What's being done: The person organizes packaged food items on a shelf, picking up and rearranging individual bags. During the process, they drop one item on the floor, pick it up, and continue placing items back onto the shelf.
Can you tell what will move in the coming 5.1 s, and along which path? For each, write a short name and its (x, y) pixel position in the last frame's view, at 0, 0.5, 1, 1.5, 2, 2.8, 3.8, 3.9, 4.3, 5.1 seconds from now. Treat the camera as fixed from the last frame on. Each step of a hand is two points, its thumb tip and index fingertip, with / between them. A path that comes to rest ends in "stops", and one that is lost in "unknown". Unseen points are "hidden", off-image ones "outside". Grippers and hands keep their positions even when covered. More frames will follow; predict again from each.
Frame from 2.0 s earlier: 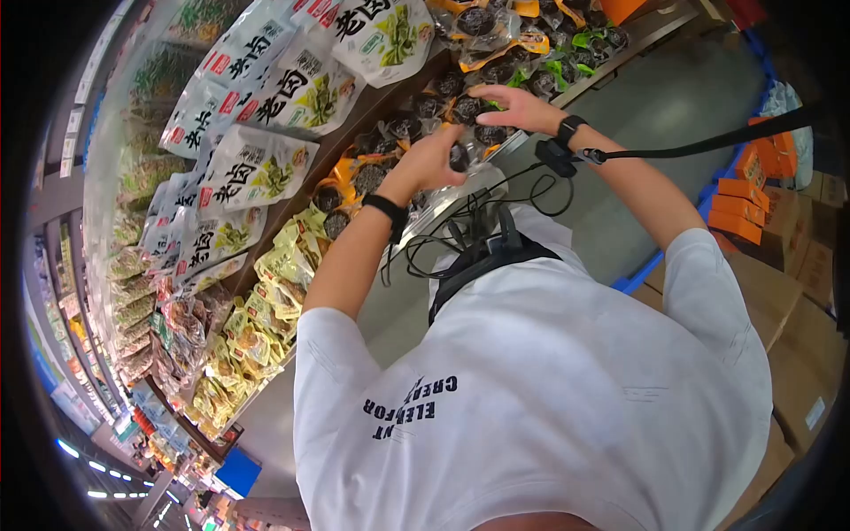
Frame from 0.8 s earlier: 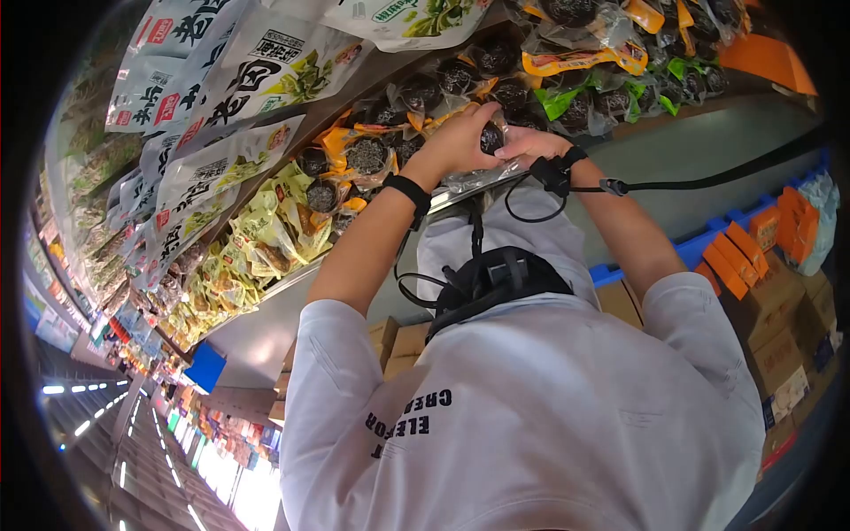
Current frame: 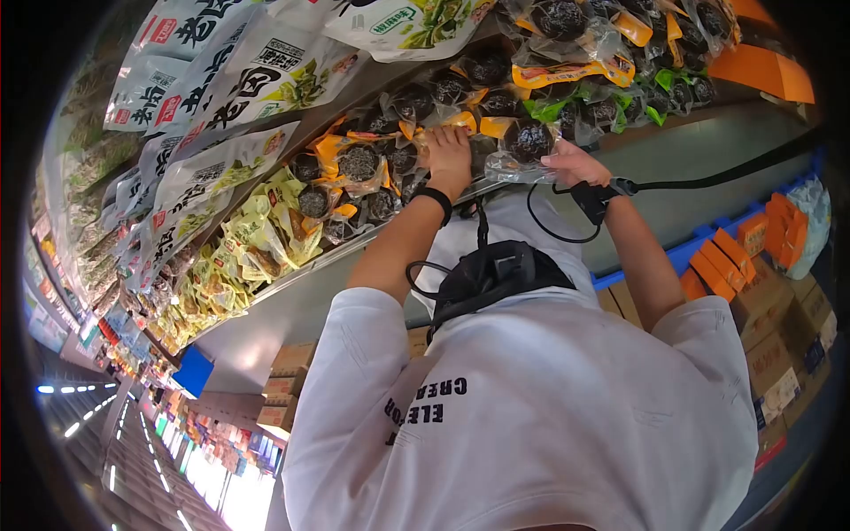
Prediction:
dark round snack in clear and orange packet: (527, 141) (508, 130) (455, 131) (459, 121) stops
left hand: (464, 172)/(454, 134) (465, 185)/(467, 150) (451, 216)/(455, 175) (470, 185)/(481, 143) (485, 177)/(489, 134) (496, 178)/(487, 134) (473, 177)/(482, 148) (473, 178)/(482, 147) (460, 163)/(471, 127) (448, 184)/(448, 154)
right hand: (544, 159)/(531, 134) (528, 149)/(511, 126) (469, 143)/(457, 135) (479, 133)/(476, 125) (509, 159)/(509, 140) (501, 164)/(491, 139) (492, 161)/(485, 143) (493, 155)/(487, 145) (491, 145)/(486, 140) (546, 142)/(540, 135)

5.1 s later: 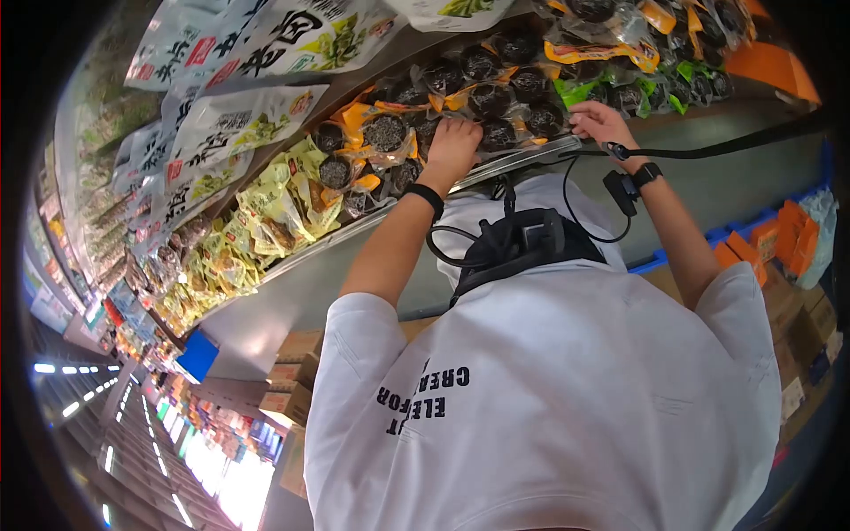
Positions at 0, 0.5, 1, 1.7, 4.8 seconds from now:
left hand: (476, 158)/(476, 129) (493, 152)/(505, 119) (495, 155)/(498, 124) (382, 266)/(367, 258) unknown
right hand: (576, 119)/(569, 112) (645, 196)/(641, 191) (632, 215)/(629, 212) (590, 190)/(587, 189) (440, 108)/(450, 108)

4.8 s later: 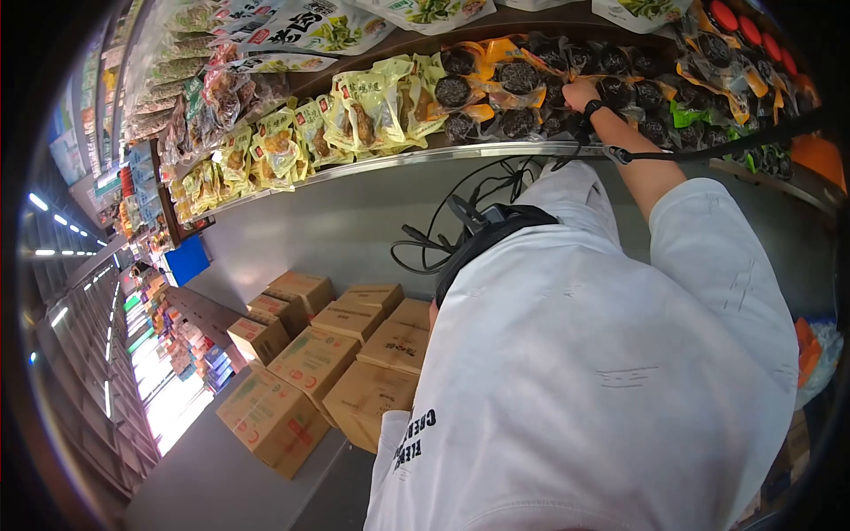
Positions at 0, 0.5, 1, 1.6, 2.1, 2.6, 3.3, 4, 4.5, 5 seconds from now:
dark round snack in clear and orange packet: (556, 92) (554, 92) (573, 103) (562, 63) (508, 82) (544, 113) (570, 124) (567, 90) stops
right hand: (563, 86)/(569, 92) (567, 79)/(565, 85) (596, 86)/(588, 94) (615, 42)/(594, 38) (563, 66)/(543, 69) (536, 126)/(496, 47) (579, 142)/(575, 102) (573, 106)/(569, 96) (578, 109)/(579, 109) (574, 98)/(577, 77)

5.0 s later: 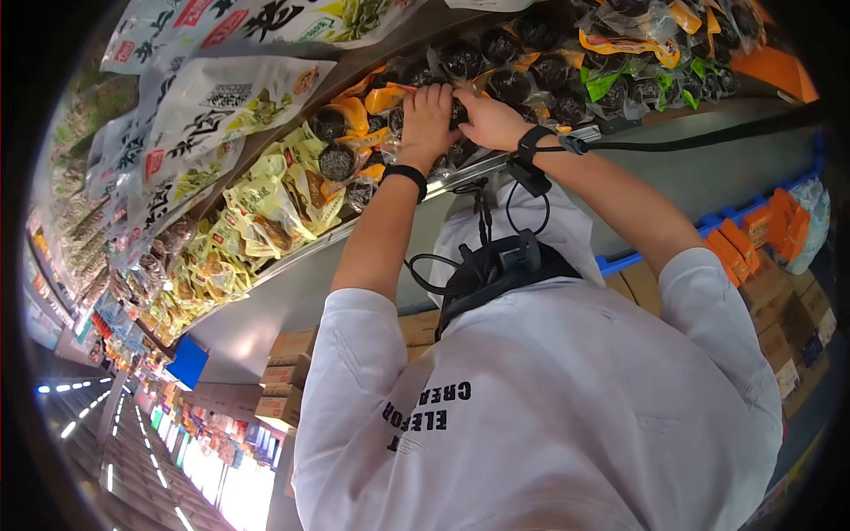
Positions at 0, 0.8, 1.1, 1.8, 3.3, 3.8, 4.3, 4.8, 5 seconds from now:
dark round snack in clear and orange packet: hidden (415, 125) (403, 127) (399, 132) (410, 127) (381, 139) (314, 171) (289, 189) (305, 172)
left hand: (459, 129)/(449, 86) (421, 141)/(406, 105) (416, 146)/(388, 117) (442, 163)/(445, 155) (407, 135)/(404, 104) (391, 163)/(368, 123) (313, 215)/(311, 148) (284, 218)/(285, 181) (265, 218)/(292, 187)
right hand: (464, 124)/(459, 93) (457, 127)/(451, 88) (454, 125)/(448, 85) (530, 125)/(527, 100) (619, 186)/(615, 184) (631, 190)/(626, 185) (490, 151)/(476, 77) (267, 234)/(276, 156) (281, 189)/(303, 116)

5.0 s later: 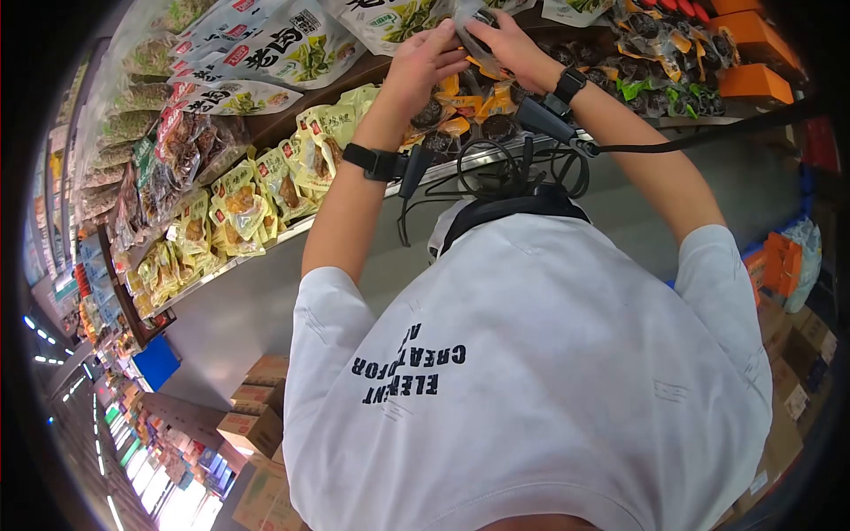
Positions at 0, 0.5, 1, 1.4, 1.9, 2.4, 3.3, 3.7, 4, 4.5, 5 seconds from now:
dark round snack in clear and orange packet: (478, 28) (484, 31) (508, 52) (504, 66) (422, 91) (365, 255) (392, 318) (406, 337) (419, 343) stops
dark round snack in clear and orange packet: (498, 126) (498, 126) (498, 126) (498, 126) (498, 126) (498, 126) hidden hidden hidden hidden (480, 130)
left hand: (452, 26)/(463, 34) (454, 29)/(464, 38) (496, 64)/(473, 11) (519, 96)/(511, 5) (435, 110)/(417, 68) (379, 259)/(353, 244) (406, 315)/(383, 308) (419, 336)/(396, 331) (434, 340)/(411, 336) stops
right hand: (460, 26)/(472, 13) (462, 59)/(498, 14) (511, 72)/(508, 25) (507, 79)/(488, 38) (528, 58)/(514, 29) (505, 124)/(500, 107) (491, 121)/(492, 117) (481, 138)/(485, 127) (476, 143)/(484, 122) (488, 152)/(480, 121) (491, 141)/(478, 118)

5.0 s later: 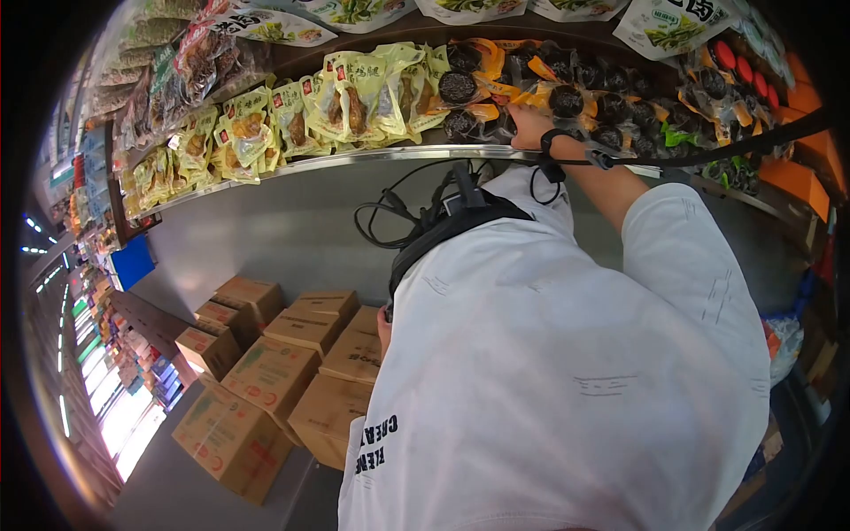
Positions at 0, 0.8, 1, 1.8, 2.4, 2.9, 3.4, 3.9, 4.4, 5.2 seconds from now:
dark round snack in clear and orange packet: (388, 313) (360, 206) (444, 105) (529, 80) (547, 91) stops
dark round snack in clear and orange packet: (509, 122) (625, 145) (658, 214) (648, 291) (652, 276) (643, 289) (646, 280) (639, 293) (639, 300) (623, 305)
left hand: (397, 313)/(376, 302) (380, 217)/(357, 192) (452, 129)/(447, 82) (536, 116)/(546, 84) (552, 76)/(556, 62) (550, 77)/(550, 76) (553, 76)/(556, 68) (560, 88)/(562, 56) (560, 87)/(565, 59) (580, 128)/(590, 97)
right hand: (516, 138)/(511, 110) (669, 147)/(635, 128) (690, 223)/(667, 200) (677, 299)/(659, 285) (681, 281)/(665, 269) (672, 293)/(657, 284) (674, 281)/(660, 274) (667, 292)/(653, 287) (664, 296)/(650, 290) (644, 300)/(632, 293)

